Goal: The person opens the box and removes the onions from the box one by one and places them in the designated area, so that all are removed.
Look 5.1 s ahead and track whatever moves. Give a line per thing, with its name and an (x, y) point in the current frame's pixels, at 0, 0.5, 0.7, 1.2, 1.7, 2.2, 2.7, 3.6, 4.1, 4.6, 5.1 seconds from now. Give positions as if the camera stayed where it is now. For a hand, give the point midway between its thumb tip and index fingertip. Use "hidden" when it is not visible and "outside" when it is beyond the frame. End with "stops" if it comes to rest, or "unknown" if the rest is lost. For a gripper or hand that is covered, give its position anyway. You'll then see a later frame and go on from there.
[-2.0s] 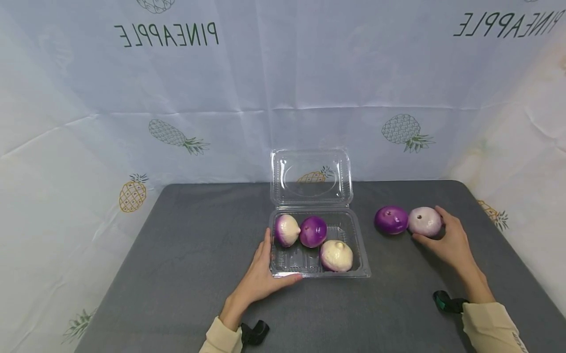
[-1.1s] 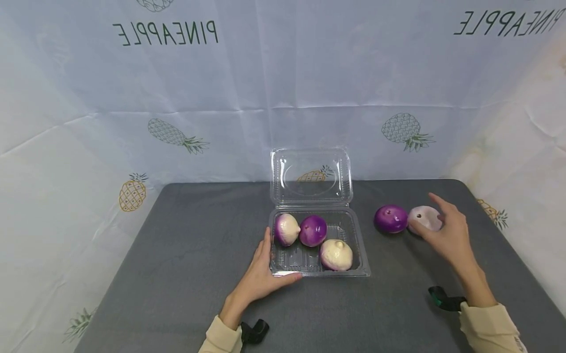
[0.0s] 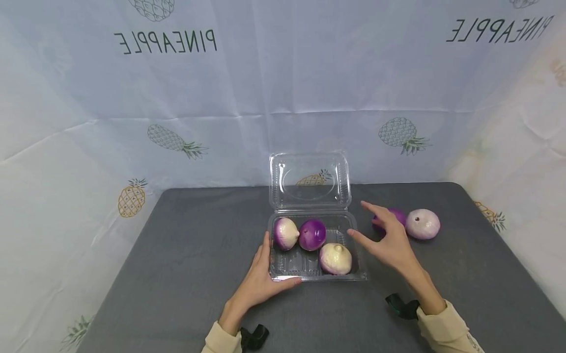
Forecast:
dark purple onion: (312, 234) (312, 234) (312, 234) (312, 234) (312, 234) (312, 236) (313, 235) (313, 232) (315, 232) (322, 230) (329, 228)
right hand: (358, 220) (330, 228) (323, 230) (315, 234) (310, 236) (309, 238) (308, 238) (309, 235) (312, 233) (319, 232) (327, 230)

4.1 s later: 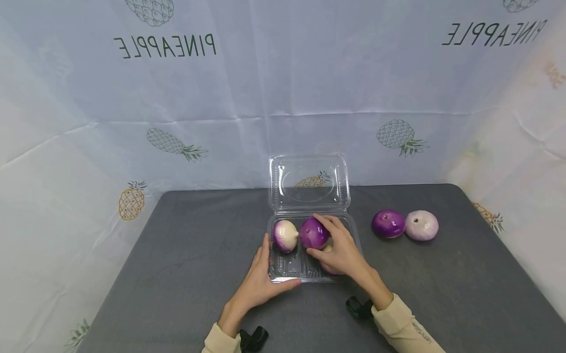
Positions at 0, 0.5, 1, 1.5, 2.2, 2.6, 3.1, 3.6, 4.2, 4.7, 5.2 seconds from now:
dark purple onion: (314, 233) (320, 231) (327, 230) (339, 227) (360, 225) (376, 222) (393, 220) (415, 216) (440, 211) (456, 213) (463, 219)
right hand: (311, 235) (318, 233) (325, 232) (337, 229) (359, 227) (376, 224) (394, 221) (415, 216) (444, 210) (460, 212) (468, 218)

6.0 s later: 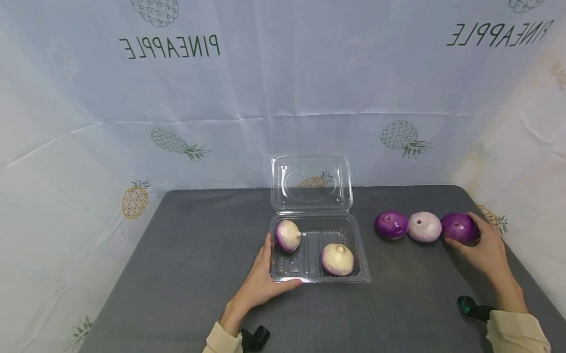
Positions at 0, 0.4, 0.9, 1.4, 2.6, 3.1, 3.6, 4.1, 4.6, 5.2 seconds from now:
right hand: (464, 228) (461, 228) (464, 227) (471, 222) (427, 212) (399, 220) (375, 230) (359, 238) (341, 248) (335, 258)

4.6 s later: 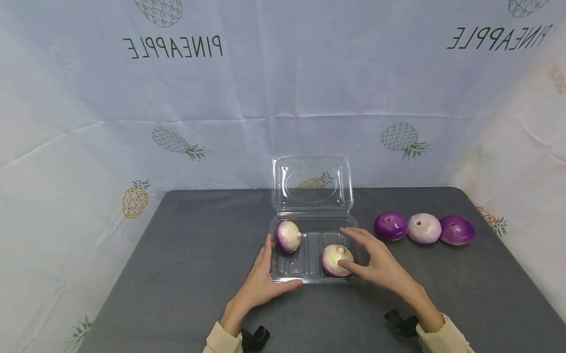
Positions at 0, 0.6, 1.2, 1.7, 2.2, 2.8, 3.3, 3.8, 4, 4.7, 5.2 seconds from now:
large cream-topped onion: (337, 261) (337, 260) (331, 258) (328, 255) (326, 251) (327, 244) (340, 239) (363, 240) (372, 242) (398, 252) (410, 256)
right hand: (342, 249) (335, 258) (325, 260) (322, 257) (320, 254) (324, 245) (337, 240) (363, 242) (372, 245) (399, 254) (409, 256)

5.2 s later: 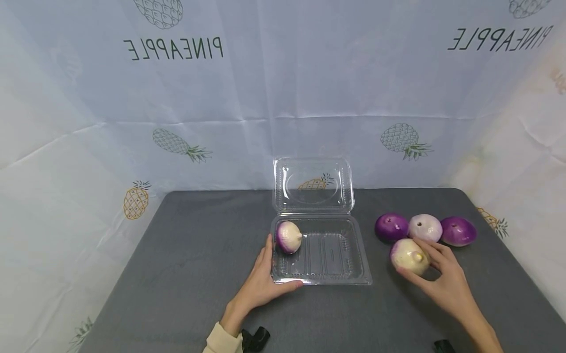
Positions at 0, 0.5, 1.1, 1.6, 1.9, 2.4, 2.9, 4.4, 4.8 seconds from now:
right hand: (410, 257) (417, 259) (414, 261) (412, 259) (413, 258) (415, 255) (413, 250) (327, 239) (305, 240)

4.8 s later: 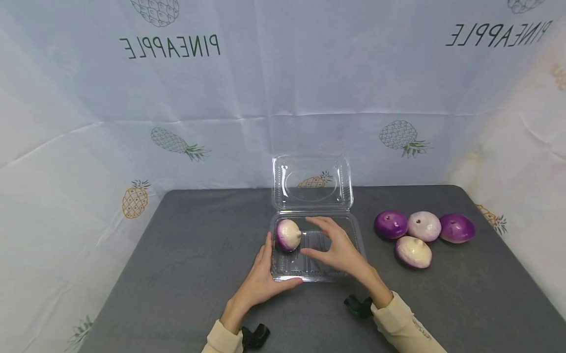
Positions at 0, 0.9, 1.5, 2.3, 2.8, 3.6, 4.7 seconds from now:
small purple and white onion: (287, 235) (288, 234) (289, 234) (289, 239) (293, 237) (312, 234) (336, 233)
right hand: (304, 238) (286, 235) (285, 236) (283, 240) (285, 238) (307, 236) (333, 236)

